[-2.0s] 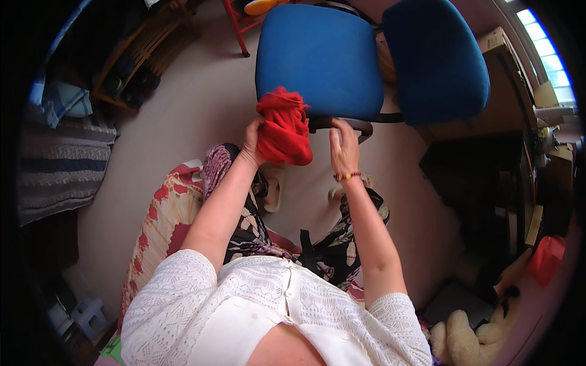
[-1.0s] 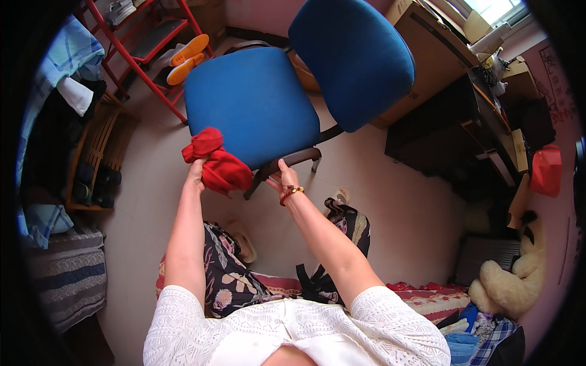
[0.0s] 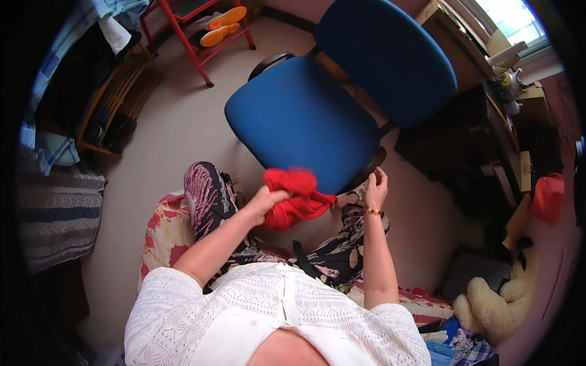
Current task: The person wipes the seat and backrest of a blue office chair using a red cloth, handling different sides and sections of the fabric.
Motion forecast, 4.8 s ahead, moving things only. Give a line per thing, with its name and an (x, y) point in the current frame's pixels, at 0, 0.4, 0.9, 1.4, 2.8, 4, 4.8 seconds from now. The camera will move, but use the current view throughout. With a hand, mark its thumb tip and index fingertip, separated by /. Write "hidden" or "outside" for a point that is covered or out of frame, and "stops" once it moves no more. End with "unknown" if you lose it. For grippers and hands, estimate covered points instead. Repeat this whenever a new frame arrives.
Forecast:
red cloth: (295, 198) (310, 150) (317, 143) (319, 125) (359, 101) (235, 108) (240, 123)
blue office chair: (309, 119) (303, 115) (303, 115) (303, 115) (303, 115) (303, 115) (322, 123)
left hand: (292, 192)/(294, 183) (282, 111)/(265, 96) (279, 130)/(277, 109) (279, 127)/(276, 108) (279, 130)/(277, 110) (237, 94)/(231, 91) (248, 107)/(242, 105)
right hand: (371, 172)/(376, 167) (318, 152)/(340, 125) (292, 161)/(294, 139) (342, 94)/(337, 97) (357, 101)/(366, 96) (295, 152)/(307, 131) (307, 199)/(316, 164)

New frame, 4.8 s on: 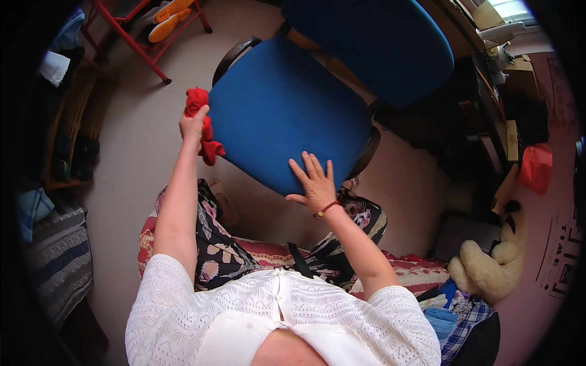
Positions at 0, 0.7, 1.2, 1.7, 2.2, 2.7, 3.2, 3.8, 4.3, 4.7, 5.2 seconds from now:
red cloth: (202, 126) (256, 140) (260, 96) (270, 130) (274, 200) (271, 183) (334, 188) (382, 193) (308, 174) (330, 153) (325, 140)
blue office chair: (295, 114) (332, 122) (329, 128) (329, 128) (329, 128) (329, 128) (329, 128) (329, 128) (329, 128) (333, 125) (328, 121)
left hand: (208, 107)/(202, 105) (269, 141)/(253, 130) (287, 98)/(291, 82) (273, 141)/(266, 127) (276, 189)/(280, 186) (262, 181)/(255, 166) (259, 176)/(268, 153) (264, 171)/(282, 154) (250, 173)/(264, 156) (254, 173)/(272, 155) (276, 140)/(282, 122)
right hand: (290, 198)/(294, 161) (287, 136)/(297, 115) (284, 140)/(294, 118) (285, 134)/(295, 114) (280, 206)/(290, 180) (282, 187)/(280, 181) (342, 191)/(337, 192) (382, 191)/(377, 189) (308, 188)/(313, 173) (359, 147)/(360, 138) (298, 162)/(319, 131)

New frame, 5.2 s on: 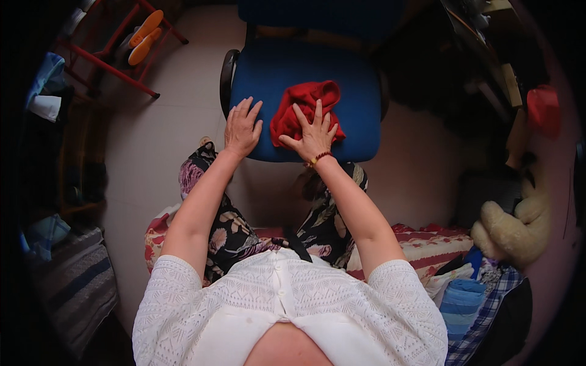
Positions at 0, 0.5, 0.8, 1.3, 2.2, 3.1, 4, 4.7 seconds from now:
red cloth: (307, 112) (355, 82) (275, 73) (254, 104) (236, 69) (253, 59) (256, 46) (251, 42)
left hand: (258, 120)/(261, 103) (263, 128)/(263, 109) (264, 131)/(263, 114) (247, 120)/(247, 109) (246, 69)/(245, 60) (250, 46)/(252, 44) (245, 33)/(242, 35) (248, 23)/(253, 22)
right hand: (285, 138)/(299, 104) (355, 82)/(367, 75) (267, 84)/(272, 70) (260, 116)/(259, 96) (262, 110)/(268, 87) (259, 114)/(265, 89) unknown

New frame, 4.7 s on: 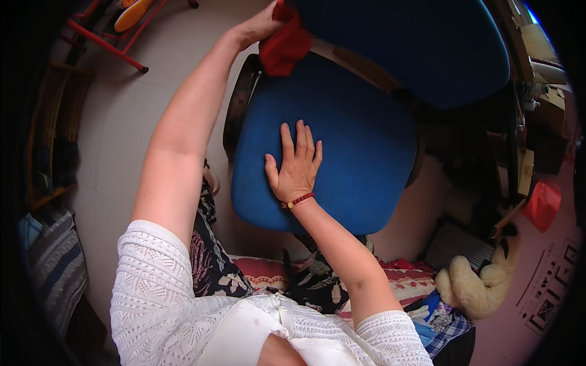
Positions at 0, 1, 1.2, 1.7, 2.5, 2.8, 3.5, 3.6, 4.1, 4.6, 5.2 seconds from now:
red cloth: (285, 43) (264, 40) (213, 79) (219, 111) (222, 67) (259, 57) (231, 129) (223, 139) (226, 148) (234, 141) (250, 148)
left hand: (291, 15)/(297, 14) (259, 25)/(266, 31) (214, 59)/(217, 56) (221, 93)/(227, 88) (195, 53)/(197, 44) (224, 99)/(238, 89) (237, 144)/(229, 130) (229, 147)/(225, 145) (203, 121)/(222, 114) (236, 140)/(227, 123) (235, 143)/(242, 140)

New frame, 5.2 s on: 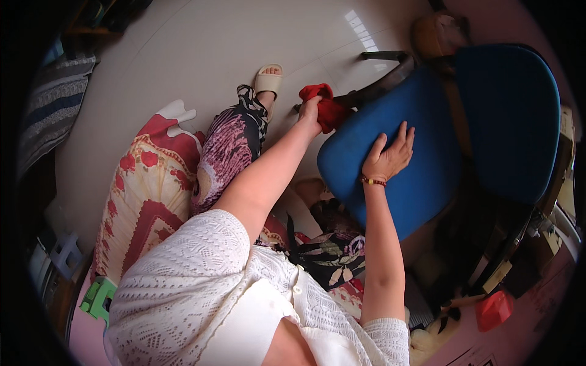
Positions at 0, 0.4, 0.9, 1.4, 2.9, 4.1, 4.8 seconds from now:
red cloth: (326, 107) (302, 112) (319, 94) (396, 81) (385, 166) (432, 199) (418, 215)
left hand: (318, 94)/(322, 96) (291, 101)/(297, 104) (326, 83)/(330, 87) (389, 123)/(402, 100) (369, 147)/(381, 130) stops
right hand: (382, 135)/(406, 123) (377, 138)/(404, 124) (377, 137)/(402, 125) (370, 124)/(399, 115) (380, 167)/(399, 150) (435, 192)/(441, 196) (416, 215)/(429, 215)

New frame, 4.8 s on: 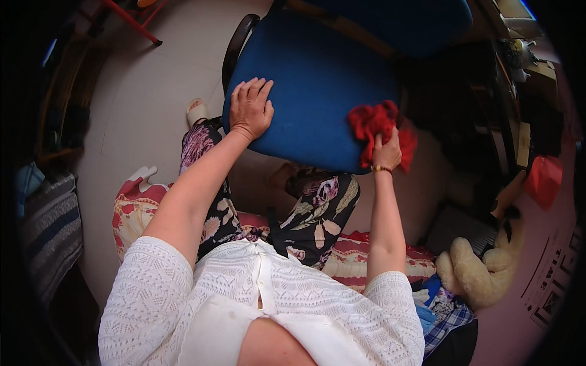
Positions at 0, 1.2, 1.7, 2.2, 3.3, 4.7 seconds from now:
red cloth: (379, 131) (358, 79) (304, 142) (309, 48) (270, 126) (270, 127)
left hand: (268, 102)/(270, 81) (269, 107)/(271, 86) (273, 101)/(276, 82) (283, 103)/(285, 83) (294, 123)/(279, 92) (268, 138)/(278, 117)
right hand: (376, 132)/(390, 123) (330, 66)/(349, 57) (290, 159)/(296, 138) (298, 35)/(310, 24) (296, 115)/(291, 100) (314, 119)/(327, 103)

